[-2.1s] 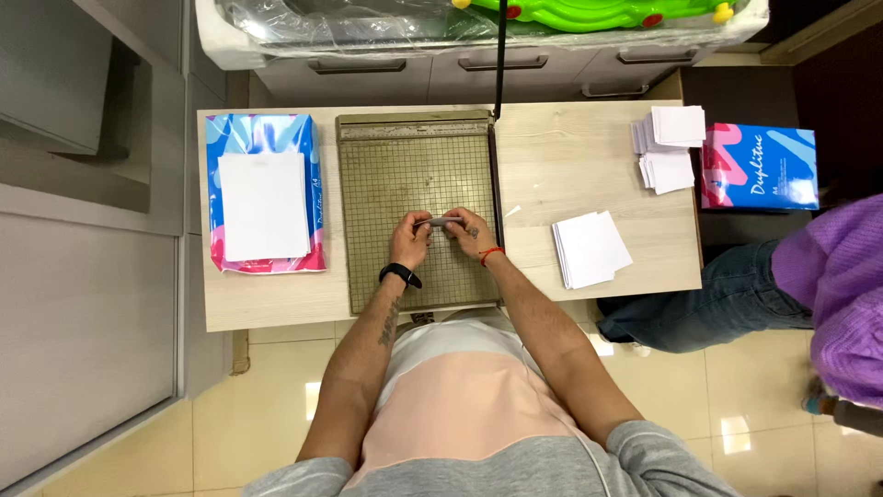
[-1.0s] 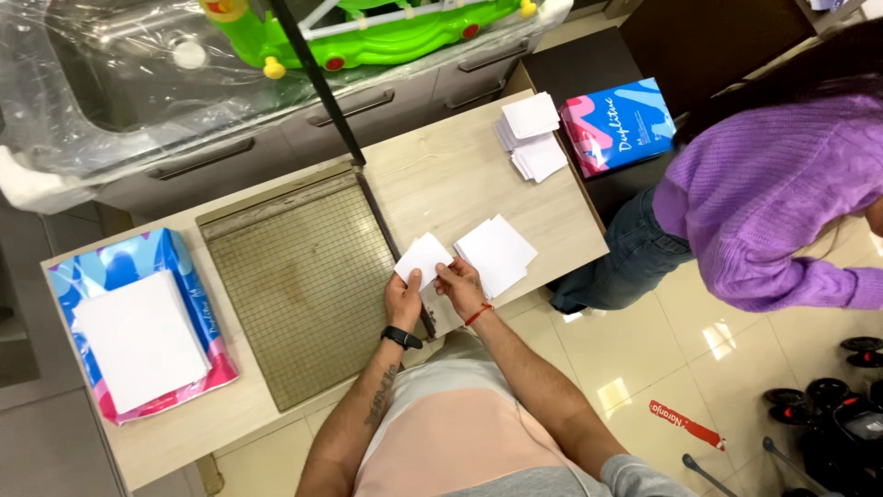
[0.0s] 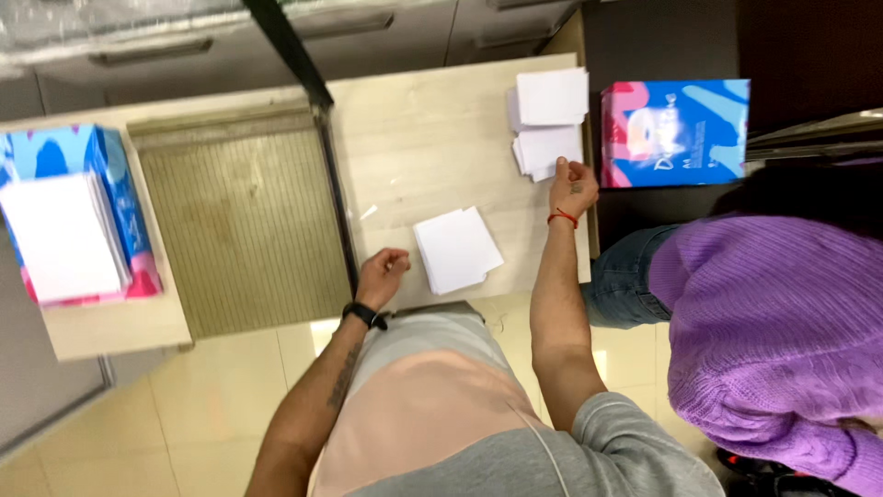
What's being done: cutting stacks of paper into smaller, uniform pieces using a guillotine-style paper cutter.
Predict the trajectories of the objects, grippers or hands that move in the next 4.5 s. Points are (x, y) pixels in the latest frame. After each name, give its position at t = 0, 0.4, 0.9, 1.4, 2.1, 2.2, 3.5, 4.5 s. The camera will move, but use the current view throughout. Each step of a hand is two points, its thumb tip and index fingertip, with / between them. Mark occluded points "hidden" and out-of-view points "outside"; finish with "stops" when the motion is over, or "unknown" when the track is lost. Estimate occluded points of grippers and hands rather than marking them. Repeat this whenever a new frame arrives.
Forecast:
bunch of white paper sheets: (462, 247) (454, 242) (435, 247) (408, 252) (412, 254) (423, 255) (406, 248) (326, 262)
left hand: (406, 258)/(408, 253) (410, 258)/(413, 251) (423, 255)/(420, 244) (397, 249)/(396, 240) (402, 251)/(401, 242) (405, 252)/(404, 240) (391, 247)/(388, 239) (301, 257)/(306, 255)
right hand: (560, 154)/(571, 161) (468, 233)/(485, 224) (452, 241)/(458, 239) (467, 240)/(483, 239) (469, 238)/(476, 236) (443, 251)/(449, 244) (485, 229)/(491, 225) (347, 240)/(346, 245)

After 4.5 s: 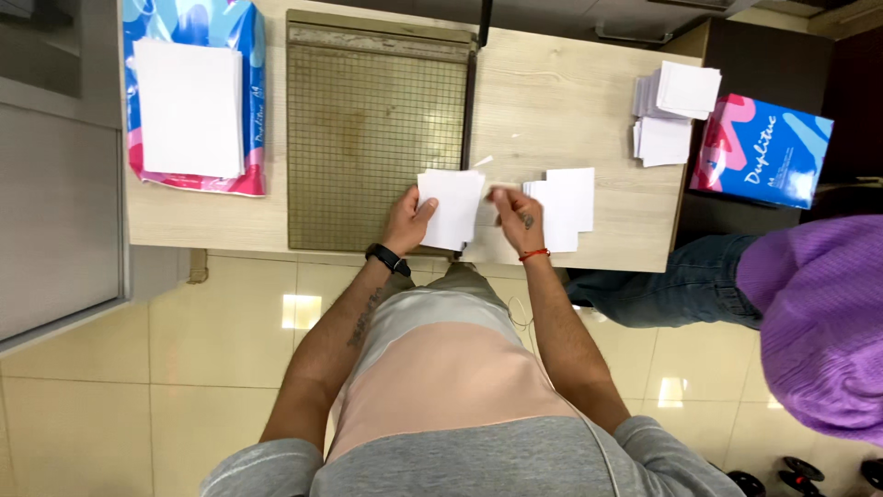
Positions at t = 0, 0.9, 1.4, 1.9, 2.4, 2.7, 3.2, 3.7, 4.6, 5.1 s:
bunch of white paper sheets: (450, 208) (400, 172) (406, 167) (407, 165) (406, 163) (406, 161) (409, 173) (404, 159) (482, 125) (488, 110)
left hand: (429, 198)/(430, 198) (371, 176)/(375, 166) (374, 166)/(380, 157) (381, 164)/(386, 155) (382, 164)/(385, 155) (379, 162)/(383, 154) (383, 165)/(385, 161) (381, 156)/(367, 135) (455, 125)/(441, 100) (464, 135)/(445, 88)
right hand: (494, 187)/(485, 193) (422, 173)/(421, 157) (423, 166)/(423, 152) (423, 165)/(424, 153) (422, 165)/(425, 156) (420, 166)/(424, 155) (422, 170)/(426, 160) (454, 149)/(466, 139) (491, 111)/(494, 111) (497, 92)/(499, 94)

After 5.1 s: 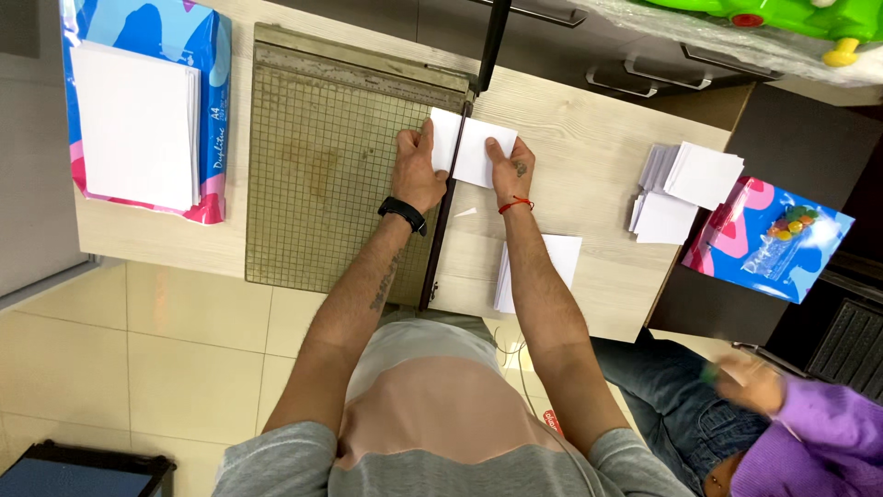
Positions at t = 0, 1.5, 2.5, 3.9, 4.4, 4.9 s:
bunch of white paper sheets: (472, 149) (472, 146) (469, 142) (483, 139) (491, 144) (483, 148)
black paper cutter blade arm: (494, 41) (494, 41) (494, 41) (437, 245) (459, 240) (461, 212)
left hand: (442, 170)/(427, 118) (449, 155)/(433, 118) (446, 143)/(458, 113) (456, 144)/(462, 103) (462, 150)/(467, 112) (455, 150)/(462, 116)
right hand: (484, 133)/(488, 132) (483, 130)/(488, 131) outside (355, 370)/(374, 380) (423, 385)/(439, 352) (427, 325)/(429, 326)

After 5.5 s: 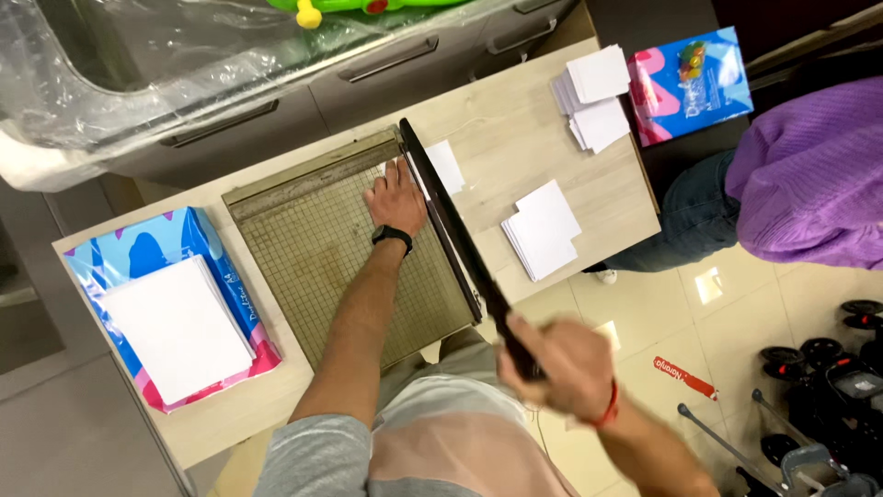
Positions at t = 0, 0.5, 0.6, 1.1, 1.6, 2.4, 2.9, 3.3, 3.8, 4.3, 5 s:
bunch of white paper sheets: (439, 170) (439, 170) (439, 170) (439, 170) (439, 165) (446, 172) (467, 171) (468, 199) (397, 256) (384, 261) (515, 225)
black paper cutter blade arm: (461, 246) outside outside outside (393, 65) stops
left hand: (413, 181)/(401, 158) (414, 175)/(408, 157) (414, 171)/(407, 152) (407, 182)/(401, 166) (419, 172)/(409, 160) (415, 181)/(396, 159) (416, 178)/(399, 160) (445, 207)/(433, 189) (378, 265)/(378, 256) (374, 263)/(375, 255) (495, 239)/(485, 232)
right hand: (507, 371)/(508, 321) (345, 22)/(362, 10) (362, 44)/(378, 40) (368, 17)/(395, 25) (429, 169)/(432, 168) (446, 182)/(434, 149) (463, 184)/(469, 162) (454, 209)/(464, 186) (399, 254)/(397, 235) (391, 254)/(389, 245) (517, 225)/(520, 235)

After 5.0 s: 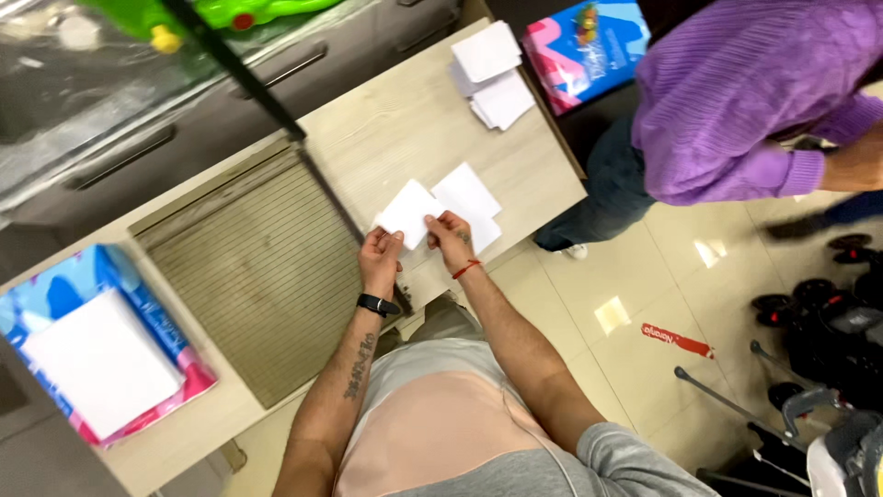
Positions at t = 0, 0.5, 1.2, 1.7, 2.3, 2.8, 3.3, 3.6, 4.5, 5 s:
bunch of white paper sheets: (410, 214) (513, 101) (505, 89) stops
bunch of white paper sheets: (466, 197) (466, 197) (463, 196) (461, 207) (431, 224) (443, 217) (427, 226) (424, 227) (420, 228) (441, 211)
left hand: (399, 232)/(390, 226) (436, 256)/(433, 249) (450, 240)/(442, 233) (456, 219)/(447, 215) (428, 234)/(422, 230) (435, 228)/(434, 224) (420, 236)/(416, 233) (416, 238)/(413, 234) (412, 237)/(410, 232) (425, 229)/(424, 226)
right hand: (424, 214)/(429, 223) (527, 117)/(530, 127) (475, 195)/(485, 188) (474, 204)/(478, 199) (488, 182)/(495, 179) (462, 207)/(470, 206) (477, 199)/(487, 195) (474, 197)/(483, 195) (477, 188)/(480, 187) (463, 185)/(466, 184)

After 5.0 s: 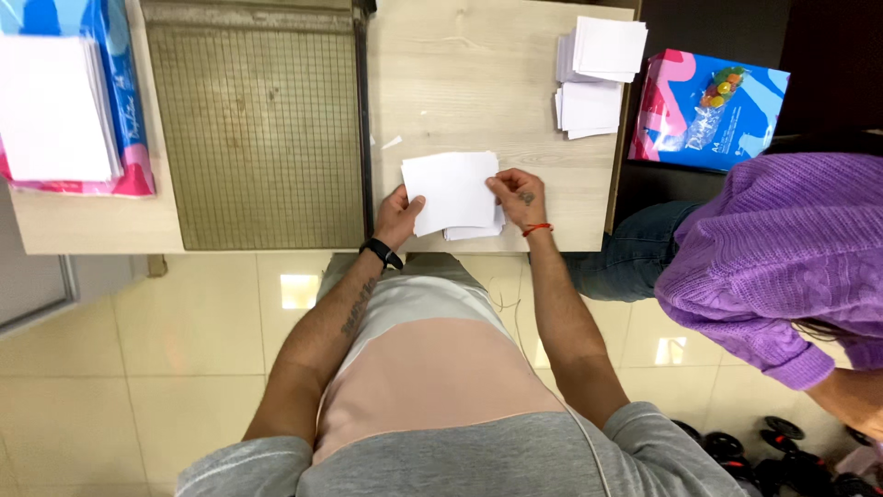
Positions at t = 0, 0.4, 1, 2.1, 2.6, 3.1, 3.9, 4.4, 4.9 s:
bunch of white paper sheets: (447, 191) (432, 189) (329, 181) (307, 162) (305, 135) (373, 103) (381, 88) (382, 89) (388, 83)
left hand: (424, 196)/(426, 192) (417, 189)/(423, 187) (306, 183)/(305, 167) (275, 161)/(279, 157) (282, 134)/(271, 121) (338, 99)/(314, 77) (349, 97)/(337, 64) (355, 106)/(359, 72) (366, 95)/(369, 66)
right hand: (487, 178)/(491, 178) (451, 184)/(462, 176) (365, 177)/(365, 168) (328, 160)/(327, 152) (398, 118)/(400, 116) (397, 95)/(399, 97) (386, 71)/(391, 73) (399, 72)/(406, 73) outside

